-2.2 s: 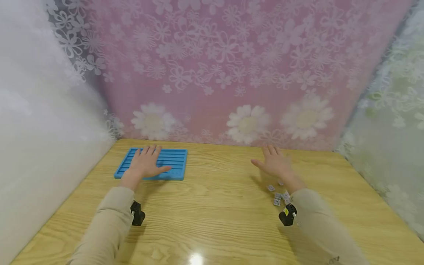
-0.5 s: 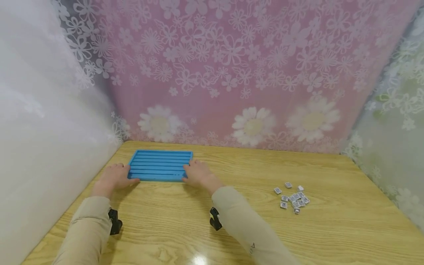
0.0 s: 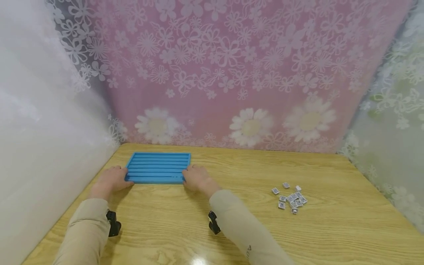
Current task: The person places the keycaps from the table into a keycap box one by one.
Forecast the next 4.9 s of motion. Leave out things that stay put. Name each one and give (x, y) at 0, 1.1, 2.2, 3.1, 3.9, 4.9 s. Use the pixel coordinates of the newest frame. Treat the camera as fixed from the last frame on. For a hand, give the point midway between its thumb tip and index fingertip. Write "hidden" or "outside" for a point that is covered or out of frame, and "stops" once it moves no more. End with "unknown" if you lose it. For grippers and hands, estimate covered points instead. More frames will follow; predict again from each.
blue grooved keycap box: (158, 168) (183, 168) (209, 171) (225, 181) (232, 192) (234, 196)
left hand: (135, 178) (160, 182) (187, 180) (200, 191) (204, 202) (205, 210)
right hand: (189, 177) (214, 180) (242, 186) (261, 201) (272, 216) (278, 205)

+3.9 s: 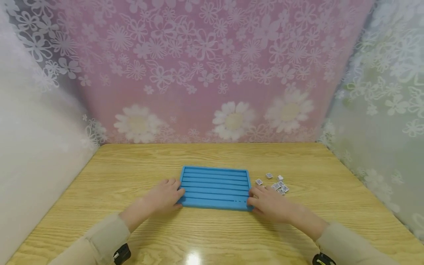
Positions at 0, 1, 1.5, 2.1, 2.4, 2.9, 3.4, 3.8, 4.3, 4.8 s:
white keycap: (259, 182) (259, 182) (259, 182) (259, 182) (259, 182) (260, 181) (259, 179) (250, 177) (241, 176) (230, 175)
left hand: (188, 199) (189, 207) (189, 210) (190, 207) stops
right hand: (255, 208) (261, 197) (262, 183) (260, 181) (260, 181) (262, 181) (260, 179) (254, 178) (244, 176) (233, 175)

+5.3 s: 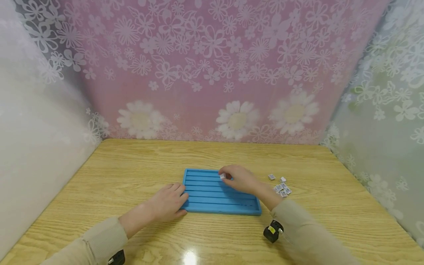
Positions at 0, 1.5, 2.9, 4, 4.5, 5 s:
white keycap: (223, 176) (203, 172) (194, 167) (192, 170) stops
right hand: (224, 177) (205, 172) (197, 167) (195, 170) stops

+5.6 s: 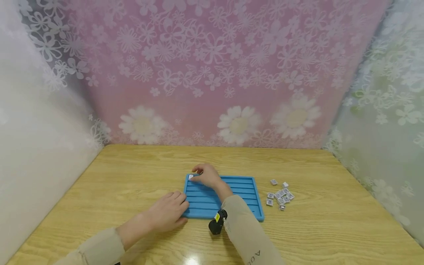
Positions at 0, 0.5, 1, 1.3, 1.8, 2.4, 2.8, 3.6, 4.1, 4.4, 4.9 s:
white keycap: (274, 182) (274, 182) (274, 182) (274, 182) (274, 182) (274, 183) (275, 181) (263, 172) (252, 172) (246, 172) (238, 172)
right hand: (196, 174) (219, 163) (250, 162) (267, 167) (275, 178) (275, 182) (277, 181) (265, 171) (254, 173) (248, 172) (240, 171)

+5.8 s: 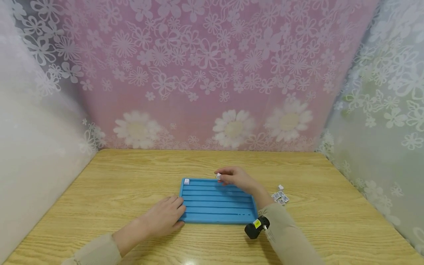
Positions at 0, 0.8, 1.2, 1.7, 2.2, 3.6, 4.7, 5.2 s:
white keycap: (219, 177) (205, 179) (199, 177) (195, 177) (194, 178) (192, 181) stops
right hand: (222, 174) (208, 179) (203, 177) (199, 177) (197, 177) (197, 181) (205, 173) (228, 167)

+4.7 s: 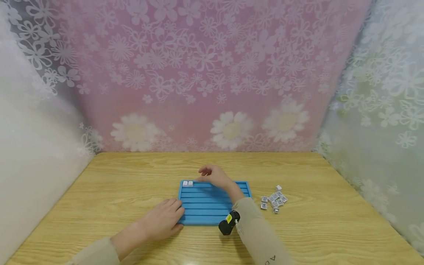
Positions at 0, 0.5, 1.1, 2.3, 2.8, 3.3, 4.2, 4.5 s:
white keycap: (279, 188) (279, 188) (279, 188) (278, 188) (278, 183) (267, 179) (245, 179) (238, 178)
right hand: (203, 175) (226, 169) (263, 170) (279, 187) (279, 182) (267, 178) (247, 180) (240, 179)

